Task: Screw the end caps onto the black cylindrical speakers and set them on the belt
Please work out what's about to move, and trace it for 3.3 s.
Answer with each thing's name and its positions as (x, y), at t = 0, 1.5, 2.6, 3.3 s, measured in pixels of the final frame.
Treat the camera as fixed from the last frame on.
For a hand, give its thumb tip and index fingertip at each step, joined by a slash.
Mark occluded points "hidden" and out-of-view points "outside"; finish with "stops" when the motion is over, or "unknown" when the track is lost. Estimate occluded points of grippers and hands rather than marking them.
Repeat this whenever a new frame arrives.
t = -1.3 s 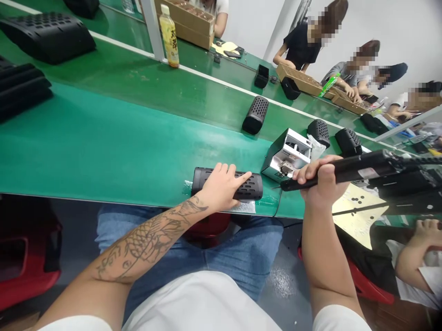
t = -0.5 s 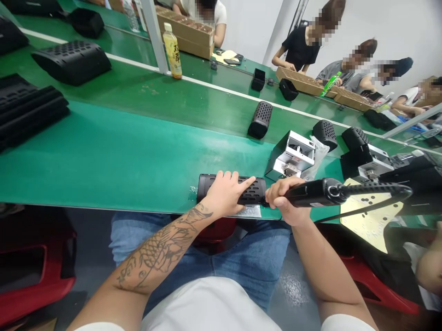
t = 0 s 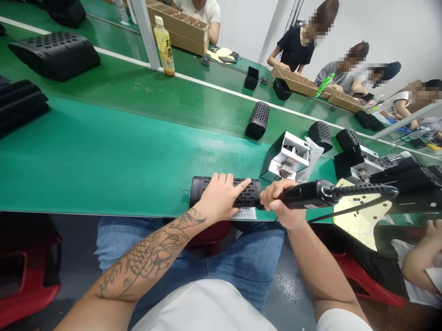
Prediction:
black electric screwdriver: (300, 195) (281, 203) (323, 159) (249, 200)
black perforated cylindrical speaker: (226, 192) (234, 198) stops
left hand: (237, 209)/(246, 180) (214, 217)/(212, 187) (214, 216)/(211, 186) (217, 218)/(214, 186)
right hand: (270, 207)/(276, 199) (248, 220)/(257, 206) (310, 148)/(311, 155) (210, 224)/(220, 204)

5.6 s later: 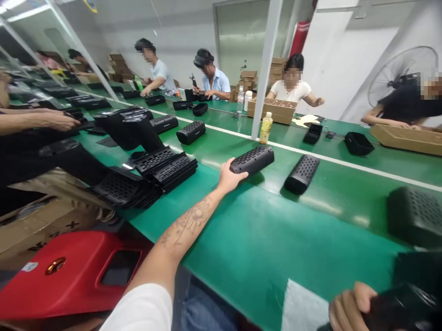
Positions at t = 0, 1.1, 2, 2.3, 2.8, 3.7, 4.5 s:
black perforated cylindrical speaker: (252, 161) outside outside outside outside outside outside
left hand: (245, 175)/(234, 159) outside/(312, 280) outside/(316, 286) outside/(317, 289) outside/(319, 297) outside/(316, 289) outside/(319, 293)

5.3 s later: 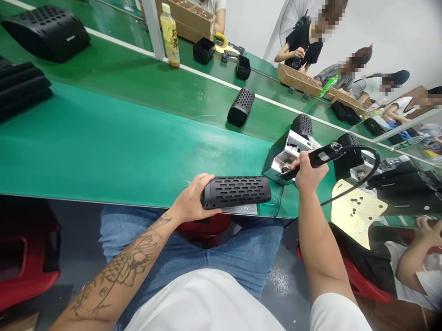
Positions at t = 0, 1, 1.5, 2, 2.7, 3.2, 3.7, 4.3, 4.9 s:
black electric screwdriver: (316, 158) (335, 158) (337, 165) (267, 195) (251, 190) (245, 192) (346, 158) (330, 161) (317, 185)
left hand: (220, 209)/(215, 176) (220, 208)/(217, 175) (220, 209)/(216, 175) (222, 210)/(218, 176) (226, 209)/(221, 177) (226, 210)/(221, 176) (233, 248)/(241, 238) (238, 204)/(245, 172) (237, 202)/(245, 171)
right hand: (306, 148)/(306, 156) (325, 142)/(324, 152) (327, 151)/(327, 157) (231, 210)/(238, 192) (207, 211)/(226, 193) (197, 211)/(221, 197) (327, 146)/(324, 150) (319, 152)/(316, 157) (294, 182)/(294, 181)

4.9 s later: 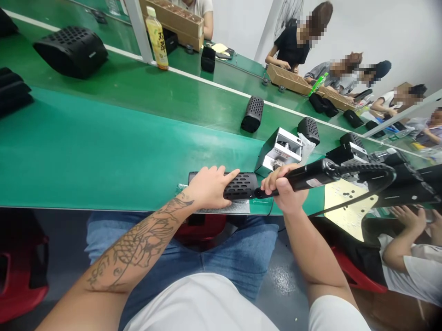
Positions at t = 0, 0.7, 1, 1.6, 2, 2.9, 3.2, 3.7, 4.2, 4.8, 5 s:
black electric screwdriver: (300, 178) (292, 179) (313, 166) (317, 146) (317, 160) (262, 172) (260, 176) (258, 181) (312, 144) (316, 177) (260, 192)
left hand: (229, 202)/(236, 170) (225, 204)/(237, 172) (226, 202)/(235, 172) (223, 204)/(235, 171) (225, 203)/(235, 171) (226, 203)/(235, 173) (225, 199)/(234, 177) (227, 204)/(235, 173) (229, 206)/(234, 172) (210, 215)/(203, 174) (210, 212)/(205, 176)
right hand: (278, 177)/(280, 176) (262, 187)/(271, 187) (292, 162)/(291, 162) (302, 138)/(304, 145) (304, 149)/(304, 155) (225, 184)/(239, 180) unknown

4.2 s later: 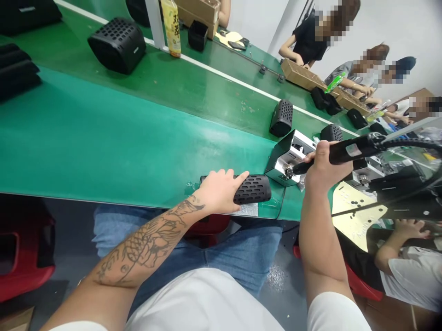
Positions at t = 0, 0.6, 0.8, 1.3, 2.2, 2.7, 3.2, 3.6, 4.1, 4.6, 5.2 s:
black electric screwdriver: (337, 154) (353, 196) (302, 214) (260, 196) (247, 209) (270, 172) (272, 172) (303, 169) (347, 155) (338, 161) (352, 215)
black perforated cylindrical speaker: (236, 188) (236, 190) (236, 191) (236, 191) (235, 191) (217, 107) (219, 96) stops
black perforated cylindrical speaker: (117, 46) (117, 46) (117, 46) (117, 46) (117, 46) (117, 46) (117, 46) (130, 32) (238, 199) (244, 200) (239, 200)
left hand: (238, 208)/(245, 173) (218, 215)/(215, 173) (219, 211)/(216, 175) (220, 210)/(220, 179) (219, 213)/(220, 179) (213, 126)/(195, 101) (163, 75)/(126, 47) (142, 84)/(106, 67) (206, 208)/(209, 177) (209, 212)/(209, 176) (211, 213)/(210, 177)
right hand: (323, 139)/(320, 149) (344, 193)/(321, 180) (284, 248)/(266, 204) (207, 221)/(227, 198) (202, 249)/(213, 214) (281, 175)/(251, 166) (291, 172)/(270, 168) (307, 167)/(293, 164) (351, 143)/(335, 149) (339, 151)/(322, 155) (358, 231)/(320, 203)

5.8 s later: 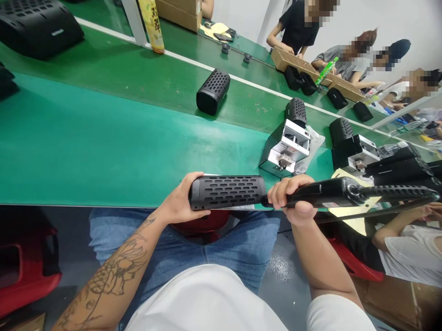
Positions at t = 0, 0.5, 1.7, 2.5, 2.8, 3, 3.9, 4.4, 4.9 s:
black electric screwdriver: (314, 194) (340, 171) (288, 192) (279, 193) (278, 194) (293, 189) (320, 187) (238, 194) (227, 202)
left hand: (206, 210)/(203, 174) (207, 208)/(203, 175) (211, 210)/(206, 173) (212, 211)/(207, 173) (212, 211)/(207, 173) (211, 210)/(206, 174) (215, 210)/(207, 171) (219, 210)/(211, 171) (221, 209)/(210, 170)
right hand: (303, 208)/(288, 196) (334, 169)/(311, 165) (270, 204)/(261, 190) (246, 212)/(252, 200) (242, 214)/(249, 203) (275, 197)/(266, 186) (317, 192)/(290, 176) (196, 212)/(217, 195) (186, 228)/(207, 209)

